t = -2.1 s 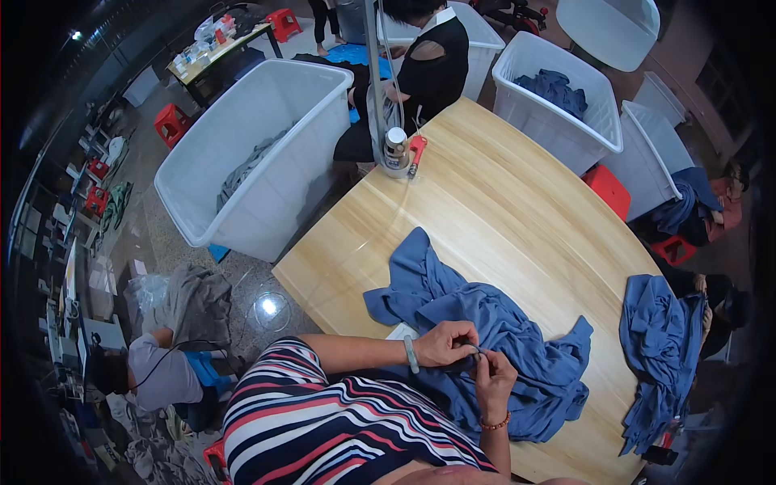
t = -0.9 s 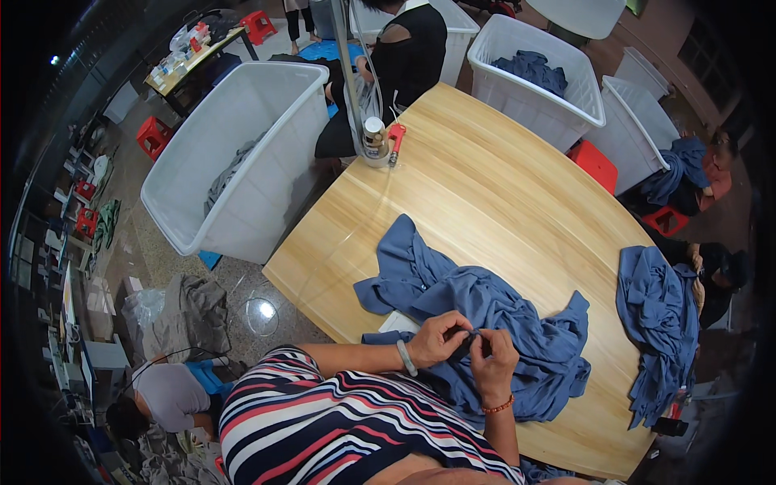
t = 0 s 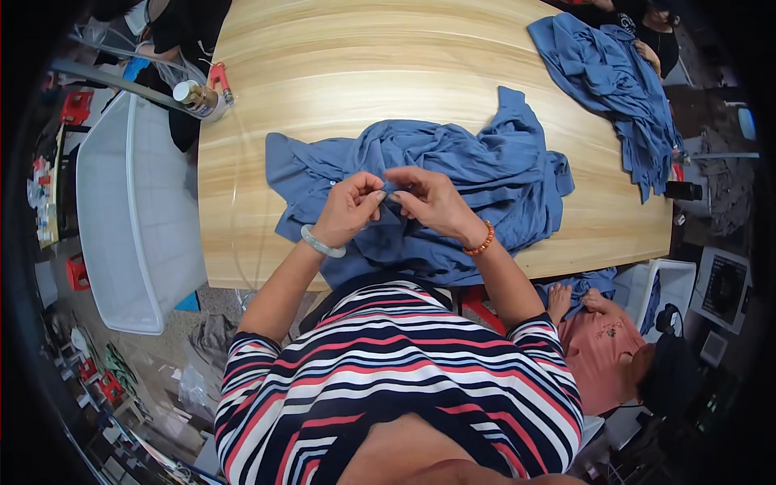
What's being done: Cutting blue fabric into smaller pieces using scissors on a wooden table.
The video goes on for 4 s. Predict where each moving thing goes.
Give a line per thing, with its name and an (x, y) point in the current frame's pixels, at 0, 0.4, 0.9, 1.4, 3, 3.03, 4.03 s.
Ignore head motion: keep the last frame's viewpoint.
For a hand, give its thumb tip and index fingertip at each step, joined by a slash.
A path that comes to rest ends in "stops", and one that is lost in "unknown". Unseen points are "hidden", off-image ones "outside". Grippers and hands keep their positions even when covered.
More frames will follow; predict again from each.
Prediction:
blue button-up shirt: (449, 164) (466, 166) (475, 168) (480, 164) (443, 161) (443, 160) (455, 166)
left hand: (382, 195)/(383, 191) (367, 196)/(375, 188) (409, 214)/(403, 190) (381, 201)/(385, 192) (376, 205)/(380, 197) (377, 206)/(380, 197) (356, 212)/(355, 187)
right hand: (396, 193)/(393, 185) (388, 202)/(389, 197) (402, 168)/(406, 170) (425, 154)/(422, 154) (400, 206)/(398, 199) (400, 207)/(399, 199) (380, 232)/(369, 198)

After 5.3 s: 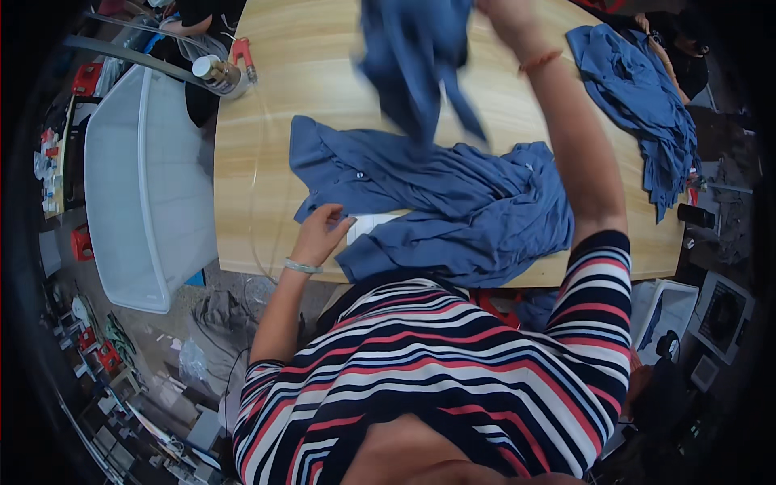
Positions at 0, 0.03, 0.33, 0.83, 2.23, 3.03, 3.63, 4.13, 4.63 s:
blue button-up shirt: (415, 55) (400, 32) hidden hidden hidden hidden hidden hidden hidden
blue button-up shirt: (412, 176) (412, 176) (412, 176) (412, 182) (443, 182) (458, 178) (458, 182) (453, 176) (450, 176)
left hand: (348, 222)/(336, 209) (352, 227)/(341, 213) (349, 202)/(343, 187) (354, 224)/(355, 212) (361, 187)/(361, 179) (379, 196)/(378, 180) (380, 204)/(380, 199) (377, 199)/(373, 198) (375, 191)/(373, 177)
right hand: (448, 30)/(452, 30) outside (413, 139)/(406, 135) (435, 162)/(438, 153) (372, 186)/(372, 185) (388, 173)/(389, 176) (391, 190)/(394, 185) (396, 197)/(393, 192) (394, 201)/(388, 191)

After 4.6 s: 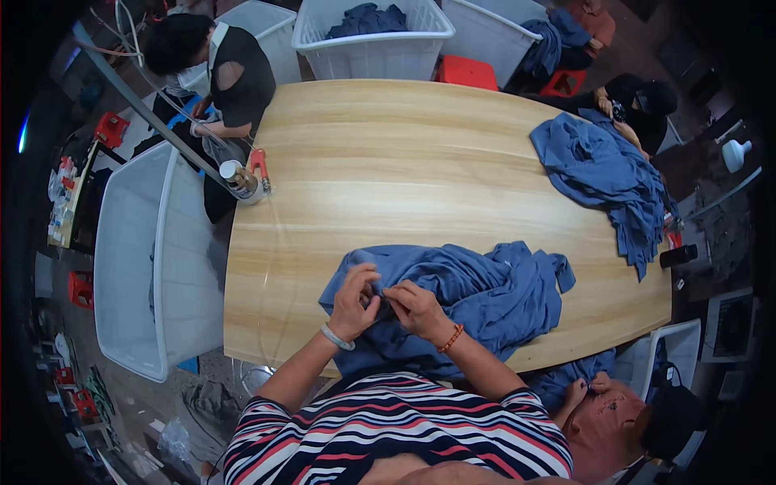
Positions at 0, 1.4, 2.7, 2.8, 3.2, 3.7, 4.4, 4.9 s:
blue button-up shirt: (436, 279) (430, 279) (464, 284) (453, 282) (438, 274) (461, 276) (452, 273) (447, 270)
left hand: (373, 293)/(372, 280) (378, 307)/(378, 304) (365, 307)/(368, 302) (366, 306)/(370, 301) (364, 290)/(370, 281) (400, 309)/(397, 300) (387, 301)/(392, 293) (390, 298)/(395, 291)
right hand: (389, 302)/(385, 293) (390, 309)/(391, 305) (386, 307)/(381, 299) (387, 308)/(385, 301) (396, 299)/(398, 299) (405, 270)/(406, 269) (405, 293)/(404, 291) (405, 299)/(404, 291)

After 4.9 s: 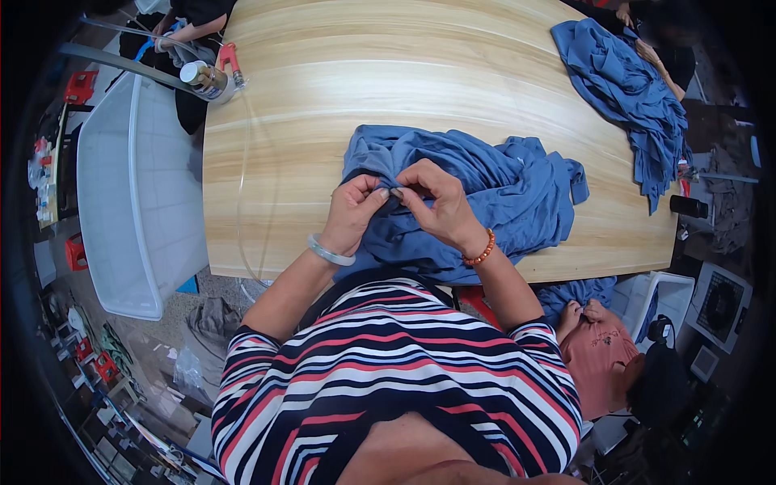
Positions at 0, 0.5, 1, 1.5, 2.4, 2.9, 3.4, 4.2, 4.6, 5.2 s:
blue button-up shirt: (455, 160) (449, 162) (444, 164) (445, 163) (450, 162) (452, 160) (471, 164) (482, 167) (469, 165) (467, 172)
left hand: (385, 192)/(391, 183) (374, 192)/(378, 180) (372, 207)/(374, 195) (374, 205)/(377, 199) (374, 193)/(377, 185) (378, 188)/(385, 178) (423, 193)/(399, 165) (391, 200)/(395, 194) (391, 190)/(392, 185) (382, 190)/(388, 178)
right hand: (403, 193)/(402, 183) (397, 200)/(392, 190) (394, 206)/(391, 196) (397, 203)/(399, 197) (389, 195)/(384, 183) (392, 188)/(393, 183) (407, 156)/(408, 155) (416, 157)/(415, 156) (408, 187)/(405, 178) (401, 195)/(400, 185)

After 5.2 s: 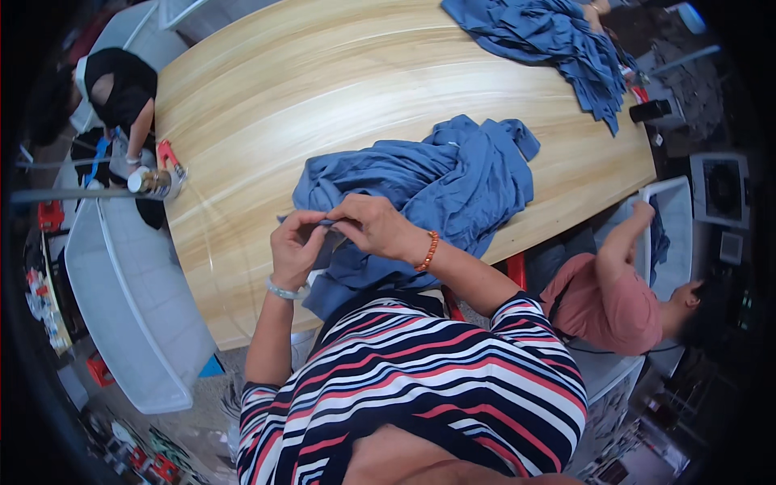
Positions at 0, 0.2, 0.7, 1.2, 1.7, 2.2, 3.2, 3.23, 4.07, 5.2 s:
blue button-up shirt: (394, 179) (402, 186) (398, 186) (360, 190) (379, 195) (369, 229) hidden hidden hidden hidden
blue button-up shirt: (467, 200) (467, 200) (467, 200) (437, 229) (556, 192) (554, 159) hidden hidden hidden hidden
pile of blue shirts: (543, 36) (543, 36) (543, 36) (543, 36) (543, 36) (543, 36) (543, 36) (543, 36) (543, 36) (421, 106)
red air blow gun: (166, 154) (166, 154) (166, 154) (166, 154) (166, 154) (166, 154) (186, 160) (193, 156) (425, 115) (509, 89)
left hand: (324, 228)/(325, 215) (325, 231)/(324, 222) (327, 233)/(327, 226) (255, 217)/(257, 205) (298, 229)/(278, 208) (318, 254)/(295, 225) (259, 232)/(256, 222) (269, 233)/(266, 221) (334, 248)/(328, 235) (365, 174)/(375, 154)
right hand: (340, 227)/(335, 218) (341, 228)/(339, 220) (342, 225)/(344, 222) (383, 270)/(373, 263) (561, 182)/(567, 173) (420, 248)/(420, 235) (285, 167)/(293, 170) (281, 168)/(289, 173) (417, 122)/(420, 142) (504, 97)/(504, 99)

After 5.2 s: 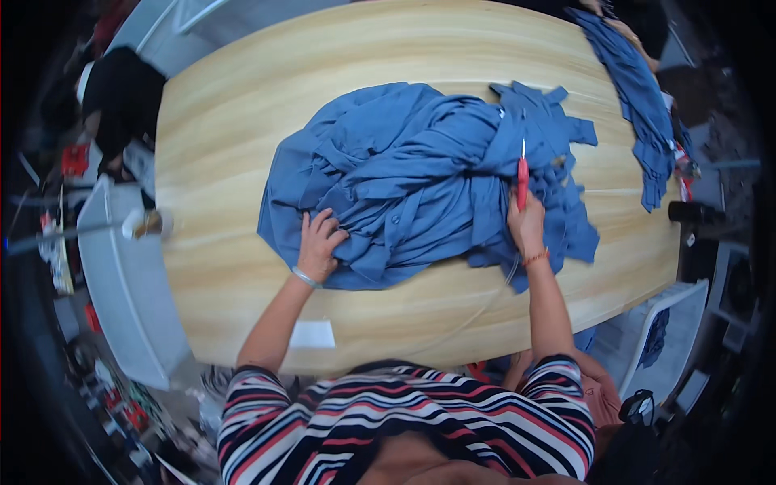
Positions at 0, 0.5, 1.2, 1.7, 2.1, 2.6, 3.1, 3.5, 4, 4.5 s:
pile of blue shirts: (412, 182) (329, 258) (330, 267) stops
red air blow gun: (523, 182) (538, 290) (427, 334) (385, 339) (359, 334) (342, 336) (391, 339) (380, 361) (375, 356) hidden
blue button-up shirt: hidden hidden hidden hidden hidden hidden (336, 239) (340, 245) (324, 275) (493, 393)
left hand: (336, 249)/(348, 233) (292, 311)/(292, 287) (310, 269)/(317, 267) (314, 273)/(320, 271) (292, 268)/(297, 270) (283, 271)/(291, 267) (312, 273)/(303, 265) (299, 272)/(301, 271) (289, 301)/(294, 301) outside
right hand: (517, 185)/(517, 186) (525, 273)/(520, 277) (453, 326)/(446, 309) (413, 336)/(406, 322) (387, 334)/(385, 320) (368, 335)/(365, 322) (409, 338)/(408, 322) (405, 356)/(410, 343) (399, 352)/(401, 339) (550, 308)/(556, 271)

